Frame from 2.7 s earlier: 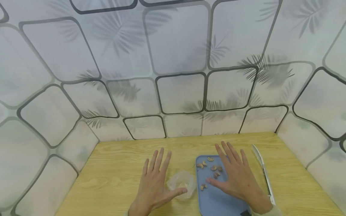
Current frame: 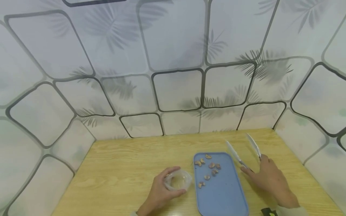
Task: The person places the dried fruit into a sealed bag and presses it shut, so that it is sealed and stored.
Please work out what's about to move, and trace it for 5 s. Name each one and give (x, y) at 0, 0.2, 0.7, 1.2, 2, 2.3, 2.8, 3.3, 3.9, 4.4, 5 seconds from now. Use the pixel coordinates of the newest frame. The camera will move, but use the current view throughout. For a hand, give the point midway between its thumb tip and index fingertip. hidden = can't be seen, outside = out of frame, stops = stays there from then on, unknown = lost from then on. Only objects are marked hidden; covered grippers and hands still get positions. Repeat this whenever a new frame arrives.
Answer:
white-tipped metal tongs: (252, 161) (246, 162) (239, 166) (234, 177) (232, 183) (233, 182) (224, 175) (214, 178) (227, 171) (232, 175) (234, 177)
cashew nut: (202, 184) (202, 184) (202, 184) (202, 184) (200, 185) (200, 183) (192, 173) (176, 181) (177, 186) stops
right hand: (251, 161) (243, 160) (236, 165) (232, 178) (229, 184) (229, 183) (221, 177) (215, 178) (225, 173) (229, 177) (231, 179)

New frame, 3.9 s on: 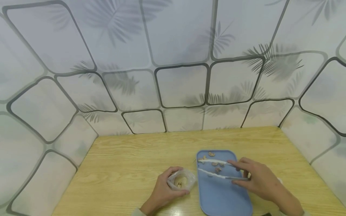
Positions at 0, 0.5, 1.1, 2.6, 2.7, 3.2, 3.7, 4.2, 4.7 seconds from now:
white-tipped metal tongs: (232, 171) (238, 176) (239, 177) (233, 171) (231, 172) (220, 178) (217, 181) (223, 177) (227, 171)
cashew nut: (210, 175) (210, 175) (210, 174) (200, 165) (197, 164) (187, 171) (183, 177) (184, 183) (184, 183)
right hand: (230, 172) (233, 176) (235, 178) (230, 172) (228, 172) (218, 178) (213, 181) (218, 176) (225, 172)

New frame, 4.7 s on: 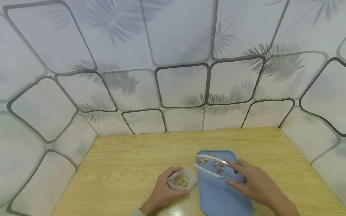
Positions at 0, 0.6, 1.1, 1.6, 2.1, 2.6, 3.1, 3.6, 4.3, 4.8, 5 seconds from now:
white-tipped metal tongs: (227, 171) (228, 172) (228, 172) (229, 174) (229, 169) (224, 171) (218, 178) (217, 176) (226, 167) stops
cashew nut: (202, 161) (202, 161) (202, 161) (202, 163) (201, 156) (192, 158) (184, 170) (183, 178) hidden hidden hidden
right hand: (225, 172) (223, 171) (224, 173) (226, 174) (226, 169) (221, 171) (214, 178) (214, 175) (222, 166) stops

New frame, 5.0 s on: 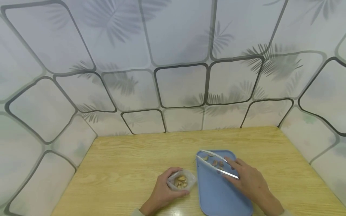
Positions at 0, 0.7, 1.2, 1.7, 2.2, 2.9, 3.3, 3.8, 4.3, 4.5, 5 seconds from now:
white-tipped metal tongs: (227, 167) (228, 169) (228, 170) (228, 168) (223, 172) (215, 182) (216, 182) (224, 173) (229, 170) (232, 171) (235, 171)
cashew nut: (205, 158) (205, 158) (205, 159) (202, 156) (195, 160) (184, 174) (183, 178) hidden hidden hidden hidden
right hand: (223, 167) (225, 169) (225, 171) (224, 169) (220, 171) (210, 181) (211, 179) (221, 172) (227, 172) (228, 172) (232, 172)

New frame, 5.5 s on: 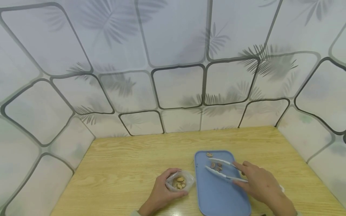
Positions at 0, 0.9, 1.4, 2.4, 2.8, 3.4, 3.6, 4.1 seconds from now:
white-tipped metal tongs: (235, 172) (235, 172) (226, 172) (209, 182) (216, 176) (226, 168) (228, 166) (232, 167)
cashew nut: (213, 165) (211, 164) (201, 163) (181, 178) (181, 180) hidden hidden hidden
right hand: (232, 173) (231, 174) (223, 173) (205, 181) (213, 175) (222, 169) (225, 167) (229, 166)

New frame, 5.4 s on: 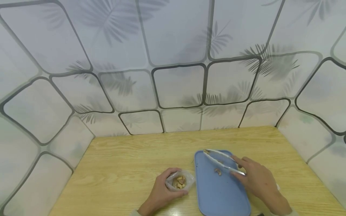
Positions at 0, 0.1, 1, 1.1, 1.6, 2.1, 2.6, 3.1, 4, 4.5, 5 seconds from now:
white-tipped metal tongs: (234, 165) (233, 165) (218, 179) (215, 182) (213, 185) (222, 175) (234, 168) (240, 167) (246, 170) (244, 168) (237, 169)
cashew nut: (207, 151) (204, 151) (184, 169) (182, 173) (180, 178) hidden hidden hidden hidden hidden hidden
cashew nut: (219, 163) (219, 163) (219, 163) (219, 163) (219, 163) (219, 163) (219, 163) (219, 163) (221, 162) (218, 158) (207, 158)
right hand: (230, 165) (228, 165) (214, 179) (211, 181) (207, 184) (218, 175) (230, 169) (236, 168) (243, 171) (241, 168) (232, 169)

